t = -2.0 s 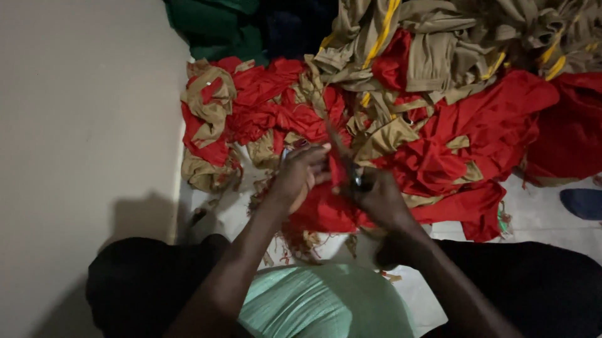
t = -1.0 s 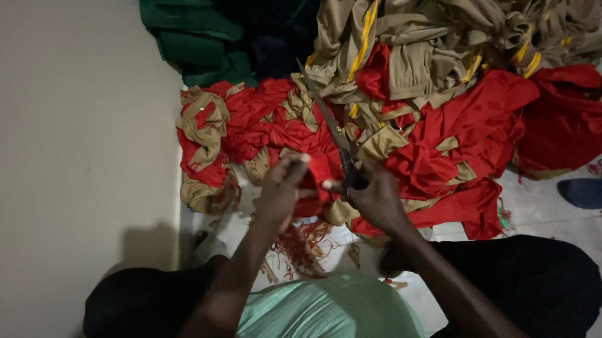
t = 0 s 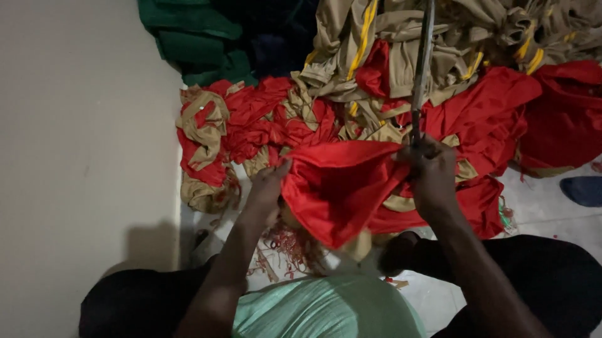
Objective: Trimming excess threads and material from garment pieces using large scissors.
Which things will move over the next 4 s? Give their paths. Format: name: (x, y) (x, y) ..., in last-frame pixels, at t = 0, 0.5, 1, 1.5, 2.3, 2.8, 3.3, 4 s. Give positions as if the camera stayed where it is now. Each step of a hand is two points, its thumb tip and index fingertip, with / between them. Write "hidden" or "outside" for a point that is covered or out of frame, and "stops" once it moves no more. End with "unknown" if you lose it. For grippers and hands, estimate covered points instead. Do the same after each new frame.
large black-handled scissors: (417, 103) (396, 121) (347, 141) (357, 127) (355, 126) (357, 126) (330, 166) (328, 170)
red shirt with tan sleeves and collar: (339, 191) (334, 187) (322, 190) (332, 201) (342, 208) (325, 196) (296, 192) (294, 192)
left hand: (287, 162)/(295, 171) (297, 154)/(289, 145) (316, 169)/(315, 154) (315, 176)/(311, 169) (345, 191)/(344, 187) (314, 171)/(315, 166) (250, 145)/(253, 150) (251, 142)/(254, 146)
right hand: (395, 151)/(401, 156) (384, 161)/(390, 164) (339, 180)/(349, 187) (374, 173)/(355, 173) (348, 166)/(358, 182) (367, 174)/(373, 154) (366, 199)/(372, 181) (361, 200)/(367, 185)

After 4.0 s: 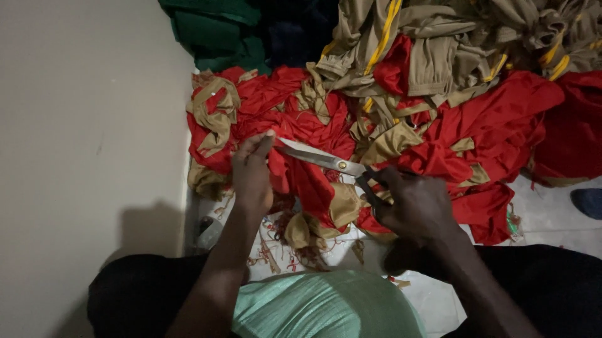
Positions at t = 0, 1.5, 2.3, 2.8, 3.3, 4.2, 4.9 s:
large black-handled scissors: (343, 166) (352, 158) (352, 161) (346, 162) (355, 155) (340, 170) (331, 172)
red shirt with tan sleeves and collar: (307, 186) (308, 178) (307, 178) (307, 179) (307, 176) (304, 171) (300, 177)
left hand: (267, 132)/(269, 137) (279, 144)/(262, 120) (273, 141)/(263, 115) (278, 145)/(265, 114) (277, 139)/(259, 118) (274, 138)/(252, 116) (283, 141)/(257, 120)
right hand: (375, 198)/(382, 184) (383, 198)/(393, 181) (382, 208)/(386, 184) (373, 204)/(383, 186) (375, 200)/(387, 186) (353, 215)/(372, 208) (345, 220)/(352, 213)

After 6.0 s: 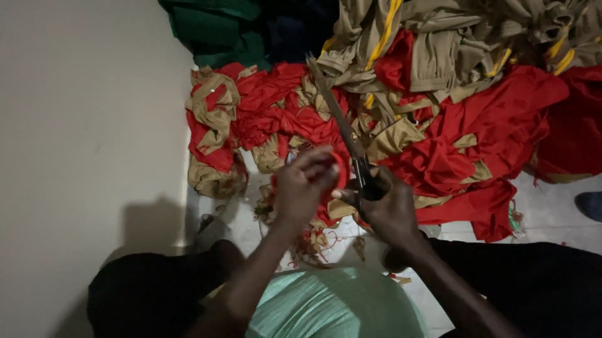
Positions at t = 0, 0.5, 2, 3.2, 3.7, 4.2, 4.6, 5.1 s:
large black-handled scissors: (350, 141) (403, 122) (361, 142) (387, 126) (321, 208) (321, 233) stops
red shirt with tan sleeves and collar: (325, 183) (345, 196) (306, 185) (323, 205) (249, 164) (270, 166) (294, 174) (347, 174)
left hand: (339, 170)/(330, 154) (326, 159)/(333, 161) (305, 139)/(297, 130) (318, 167)/(313, 172) (262, 140)/(263, 130) (274, 142)/(274, 134) (358, 205)/(357, 189) (417, 267)/(404, 259)
right hand: (341, 196)/(359, 185) (387, 170)/(393, 171) (363, 190)/(380, 177) (375, 173)/(381, 168) (331, 225)/(332, 214) (336, 224)/(336, 226) (311, 171)/(303, 168) (320, 168)/(311, 159)

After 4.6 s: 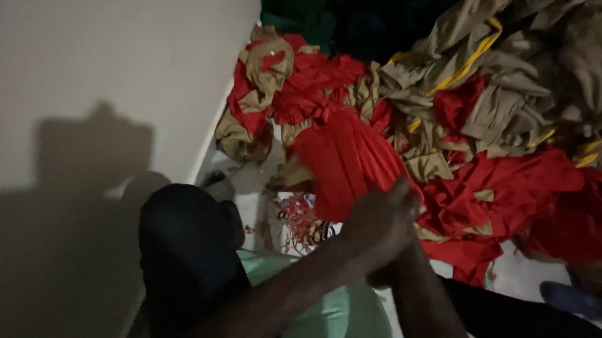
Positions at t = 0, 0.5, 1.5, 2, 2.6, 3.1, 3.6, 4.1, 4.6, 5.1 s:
red shirt with tan sleeves and collar: (350, 164) (402, 183) (402, 199) (295, 194) (397, 193) (369, 215) (433, 224) (396, 211) (407, 195) (375, 210)
left hand: (409, 216)/(411, 201) (441, 291)/(424, 280) (311, 211)/(313, 200) (310, 168)/(311, 157) (349, 123)/(366, 117) (345, 141)/(332, 128) (412, 206)/(397, 211) (418, 196)/(391, 207) (386, 212)/(381, 190) (401, 163)/(388, 172)
right hand: (363, 168)/(357, 161) (375, 168)/(369, 156) (415, 186)/(410, 155) (415, 205)/(411, 163) (469, 210)/(499, 185) (434, 187)/(423, 192) (432, 185)/(433, 193) (427, 177)/(444, 165) (449, 179)/(464, 167) (427, 192)/(430, 182)

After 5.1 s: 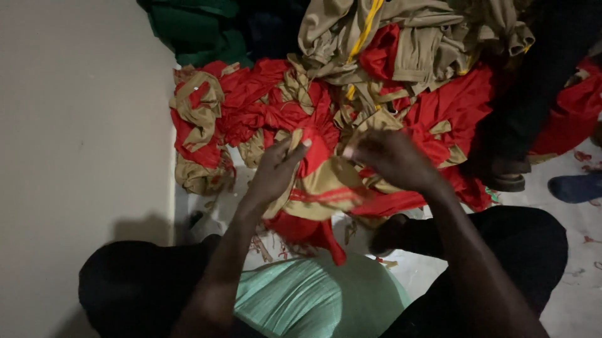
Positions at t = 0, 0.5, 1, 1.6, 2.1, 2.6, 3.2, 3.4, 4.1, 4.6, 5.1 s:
large black-handled scissors: (318, 223) (318, 223) (318, 223) (318, 223) (318, 223) (318, 223) (318, 223) (305, 208) (328, 189) (344, 133) (315, 161)
red shirt with tan sleeves and collar: (315, 192) (296, 166) (351, 195) (338, 177) (354, 167) (310, 163) (271, 166) (267, 165) (265, 167) (273, 173) (276, 175)
left hand: (313, 146)/(310, 157) (332, 197)/(327, 173) (318, 164)/(322, 162) (306, 155)/(312, 156) (328, 177)/(325, 201) (294, 135)/(286, 131) (260, 146)/(242, 131) (253, 151)/(246, 149) (244, 142)/(245, 120) (240, 123)/(244, 120) (241, 129)/(248, 130)
right hand: (353, 158)/(354, 149) (340, 179)/(333, 138) (367, 133)/(355, 138) (374, 133)/(362, 134) (371, 121)/(366, 116) (349, 168)/(352, 164) (338, 219)/(342, 213) (314, 230)/(320, 231) (365, 199)/(352, 189) (377, 153)/(405, 137) (360, 170)/(374, 154)

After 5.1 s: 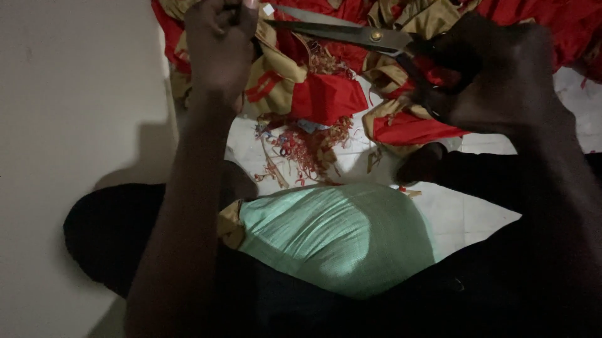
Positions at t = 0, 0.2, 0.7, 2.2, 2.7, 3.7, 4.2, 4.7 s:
large black-handled scissors: (381, 38) (379, 39) (383, 21) (361, 90) (337, 153) (336, 138) (336, 138) (367, 82)
red shirt with tan sleeves and collar: (301, 80) (300, 80) (294, 75) (275, 69) (227, 42) outside outside outside
left hand: (251, 1)/(260, 6) (251, 8)/(257, 16) (241, 7)/outside outside outside (308, 57)/(309, 43) (320, 97)/(319, 89) outside
right hand: (414, 76)/(441, 49) (413, 66)/(445, 46) (406, 83)/(438, 43) (378, 110)/(388, 97) (343, 176)/(354, 175) outside (371, 99)/(375, 94) (346, 147)/(360, 122)

